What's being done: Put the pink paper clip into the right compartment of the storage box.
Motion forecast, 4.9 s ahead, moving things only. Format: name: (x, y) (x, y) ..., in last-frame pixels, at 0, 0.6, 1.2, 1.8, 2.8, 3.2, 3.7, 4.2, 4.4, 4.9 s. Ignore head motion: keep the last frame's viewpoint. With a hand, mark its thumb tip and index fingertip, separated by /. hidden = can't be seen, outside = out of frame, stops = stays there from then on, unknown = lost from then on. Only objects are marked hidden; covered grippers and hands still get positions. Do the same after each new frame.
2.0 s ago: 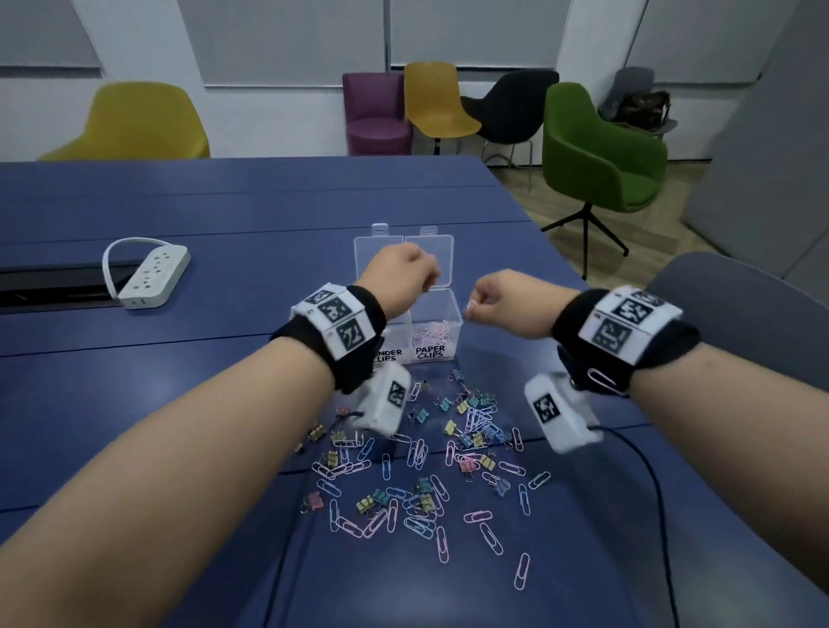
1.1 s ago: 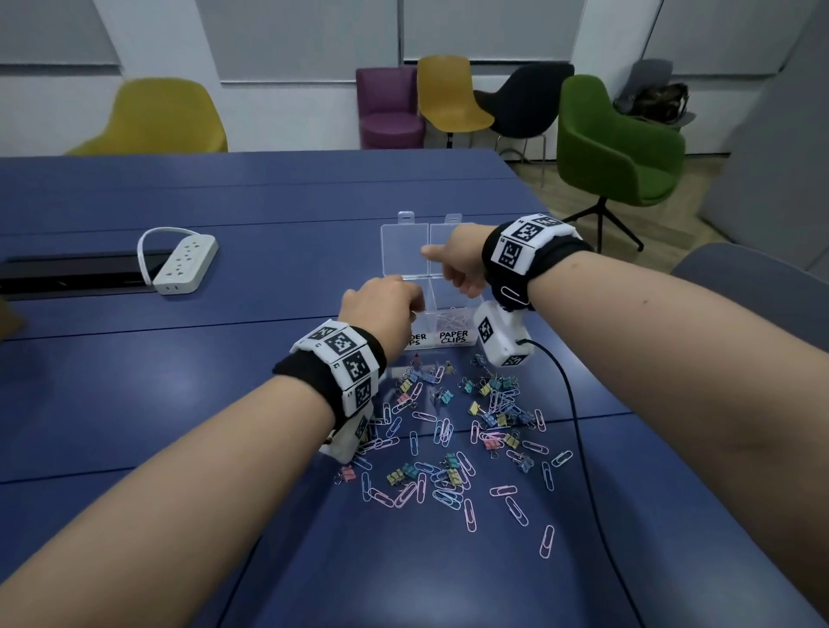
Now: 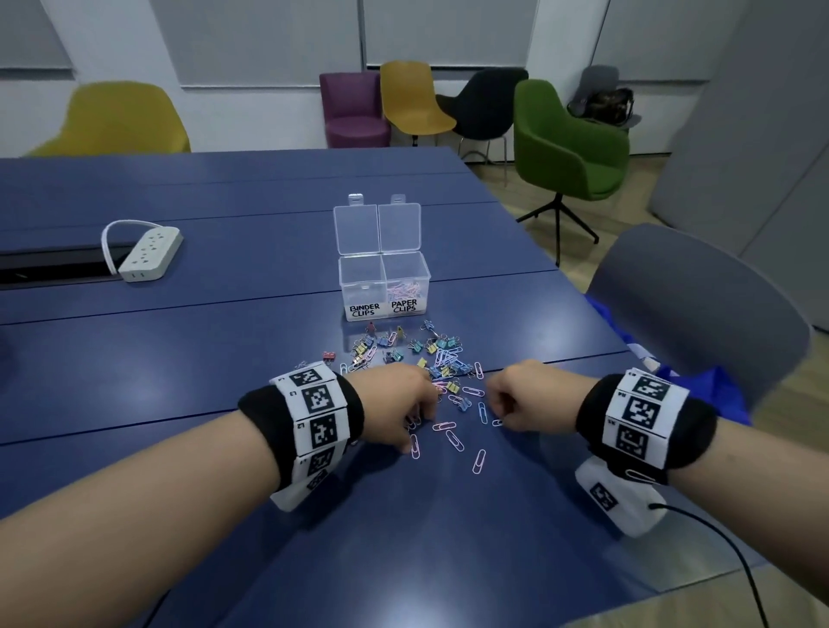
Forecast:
bunch of pink and blue paper clips: hidden hidden hidden hidden hidden hidden (453, 348) (457, 356) (457, 354) (477, 347)
pink paper clip: (479, 461) (479, 461) (482, 475) (479, 467) (460, 437) stops
left hand: (414, 450)/(429, 419) (426, 440)/(433, 436) (440, 424)/(441, 432) (440, 413)/(446, 419) (354, 374)/(374, 382) (375, 433)/(380, 391) (399, 420)/(394, 402) (417, 444)/(367, 417) (410, 431)/(379, 424) (389, 441)/(402, 389)
right hand: (511, 412)/(502, 415) (509, 432)/(504, 431) (484, 464)/(487, 472) (489, 459)/(478, 463) (456, 353)/(433, 351) (446, 359)/(444, 359) (450, 346)/(460, 344) (454, 356)/(466, 355) (454, 354)/(464, 355) (473, 347)/(478, 347)

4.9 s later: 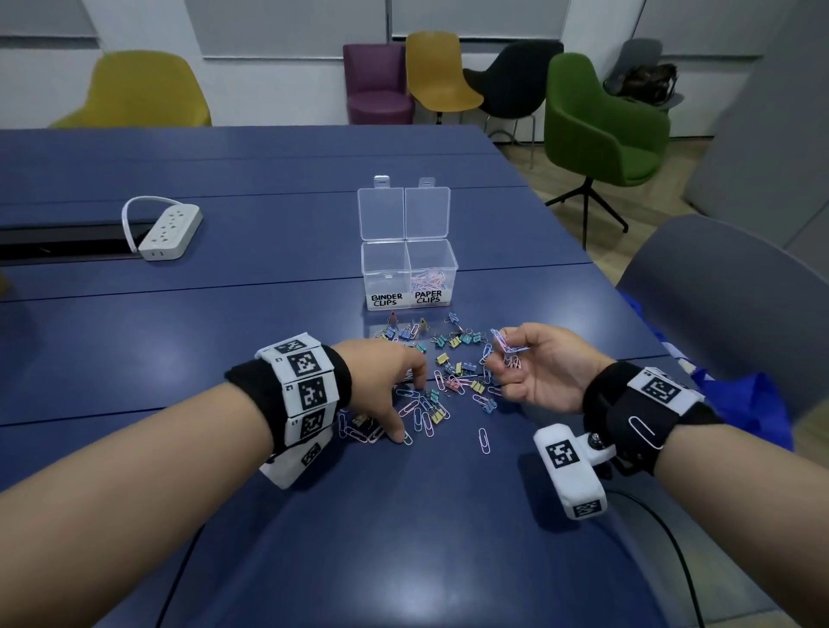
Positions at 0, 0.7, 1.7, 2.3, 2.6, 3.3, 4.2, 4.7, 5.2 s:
bunch of pink and blue paper clips: (506, 347) (496, 364) hidden hidden hidden hidden hidden hidden hidden
bunch of pink paper clips: hidden hidden (330, 368) hidden hidden hidden (405, 243) hidden hidden
left hand: (409, 441)/(424, 386) (417, 418)/(408, 415) (343, 345)/(345, 358) (368, 396)/(355, 371) (367, 382)/(357, 373) (382, 325)/(380, 325) (405, 217)/(411, 235) (431, 202)/(441, 228) (348, 396)/(355, 364)
right hand: (502, 347)/(508, 347) (485, 362)/(500, 354) (405, 407)/(400, 360) (401, 375)/(401, 368) (394, 374)/(397, 366) (456, 274)/(462, 282) (432, 223)/(427, 229) (479, 253)/(465, 258) (410, 340)/(396, 349)

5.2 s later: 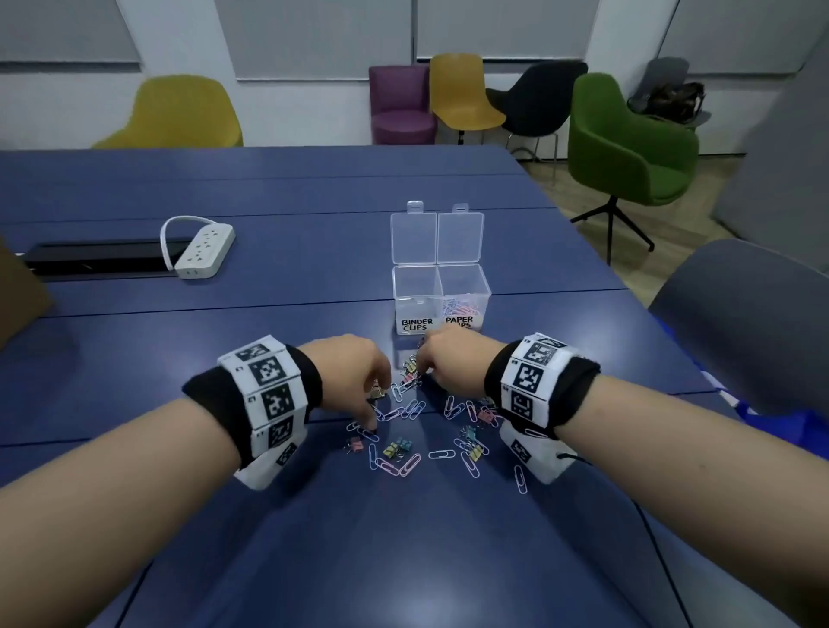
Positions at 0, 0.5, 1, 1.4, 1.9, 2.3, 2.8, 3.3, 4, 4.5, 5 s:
left hand: (379, 426)/(385, 391) (398, 425)/(406, 393) (395, 412)/(391, 408) (394, 386)/(394, 393) (319, 376)/(352, 384) (365, 415)/(349, 415) (388, 466)/(376, 421) (384, 464)/(377, 435) (378, 451)/(376, 437) (379, 411)/(379, 403) (399, 401)/(389, 401)
right hand: (441, 368)/(426, 376) (443, 403)/(419, 409) (423, 419)/(416, 412) (425, 411)/(425, 409) (437, 411)/(422, 415) (424, 395)/(395, 398) (438, 444)/(408, 436) (429, 441)/(415, 419) (434, 434)/(416, 418) (438, 426)/(425, 427) (458, 403)/(453, 402)

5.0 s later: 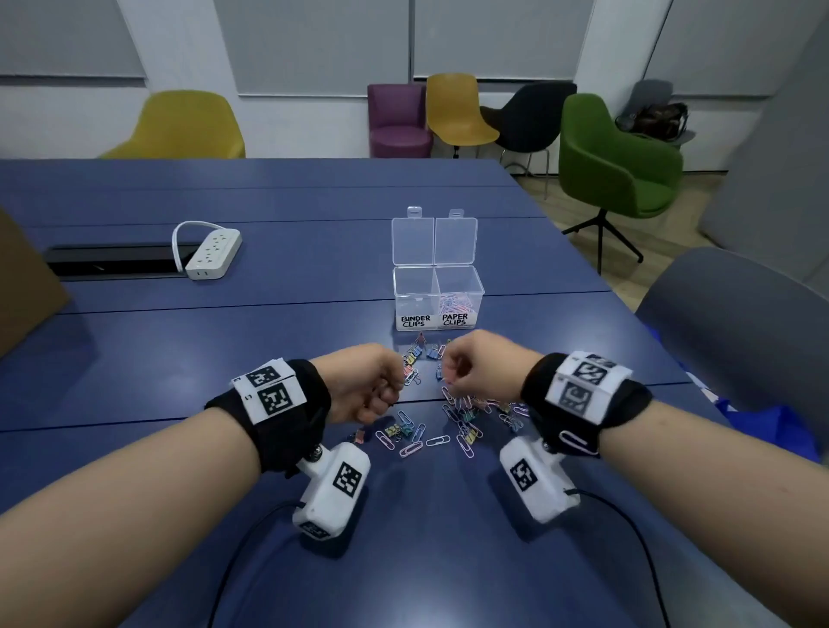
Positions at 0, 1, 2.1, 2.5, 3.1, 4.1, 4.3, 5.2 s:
bunch of pink paper clips: hidden hidden (523, 356) (554, 362) hidden (538, 370) hidden hidden
left hand: (400, 386)/(392, 384) (442, 401)/(434, 403) (419, 364)/(423, 358) (416, 365)/(423, 354) (450, 355)/(448, 370) (453, 403)/(449, 394) (457, 385)/(444, 388) (444, 344)/(433, 352)
right hand: (454, 389)/(451, 386) (528, 355)/(530, 370) (527, 360)/(530, 359) (546, 364)/(548, 361) (529, 395)/(528, 391) (534, 376)/(516, 368) (509, 374)/(515, 377) (491, 381)/(501, 385)

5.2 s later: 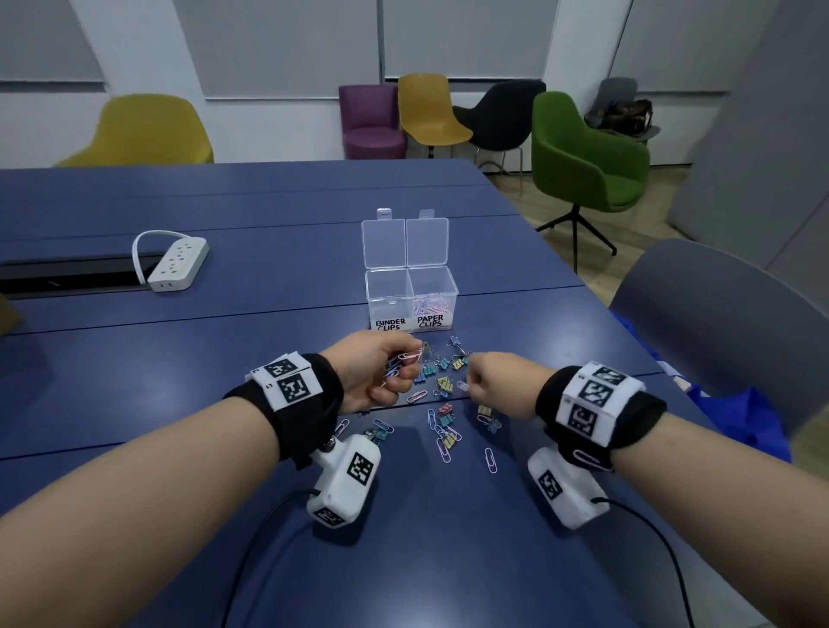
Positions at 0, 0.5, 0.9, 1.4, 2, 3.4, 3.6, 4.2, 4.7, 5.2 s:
bunch of pink and blue paper clips: (399, 365) (348, 381) hidden hidden hidden (343, 394) hidden hidden hidden hidden
pink paper clip: (491, 460) (491, 460) (491, 460) (491, 460) (491, 460) (491, 460) (489, 460) (463, 459) (462, 452) hidden
left hand: (418, 348)/(406, 356) (370, 365)/(382, 375) (370, 428)/(344, 411) (373, 452)/(353, 412) (361, 440)/(343, 417) (357, 384)/(374, 382) (387, 359)/(363, 383) (395, 423)/(397, 406) (429, 398)/(424, 377) (426, 400)/(410, 398)
right hand: (467, 382)/(478, 386) (493, 371)/(475, 369) (448, 385)/(441, 402) (459, 410)/(462, 395) (443, 437)/(454, 437) (492, 419)/(504, 432) (494, 458)/(489, 456) (480, 410)/(472, 409) (452, 448)/(464, 428) (465, 428)/(462, 428)

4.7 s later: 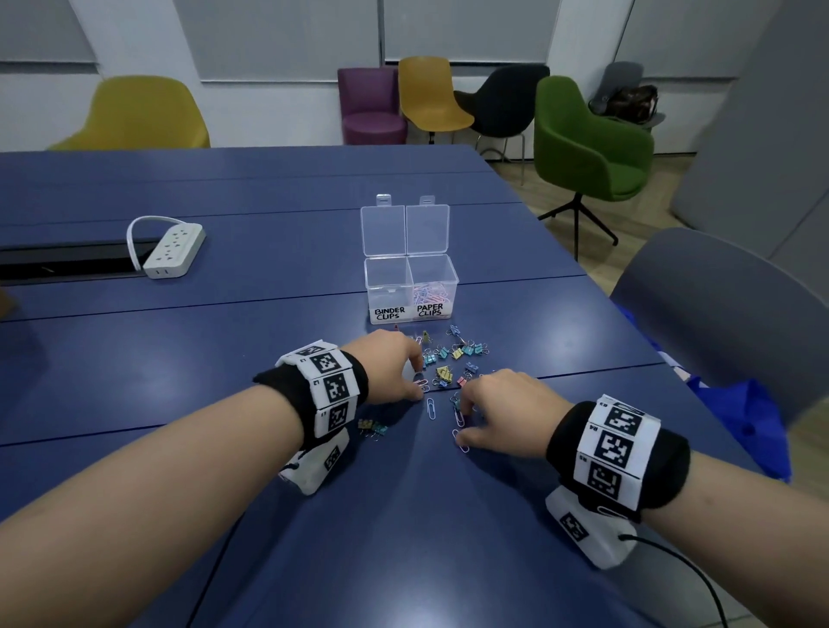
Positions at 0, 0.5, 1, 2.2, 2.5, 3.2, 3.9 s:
bunch of pink and blue paper clips: hidden hidden hidden (381, 325) (394, 264) hidden hidden
left hand: (428, 387)/(423, 367) (425, 390)/(409, 388) (405, 362)/(402, 365) (386, 322)/(394, 310) (399, 257)/(399, 246) (412, 211)/(427, 244) (421, 371)/(427, 370)
right hand: (451, 438)/(463, 418) (464, 418)/(461, 418) (450, 421)/(440, 412) (442, 251)/(441, 255) (446, 248)/(440, 245) (455, 273)/(450, 268) (507, 363)/(492, 371)

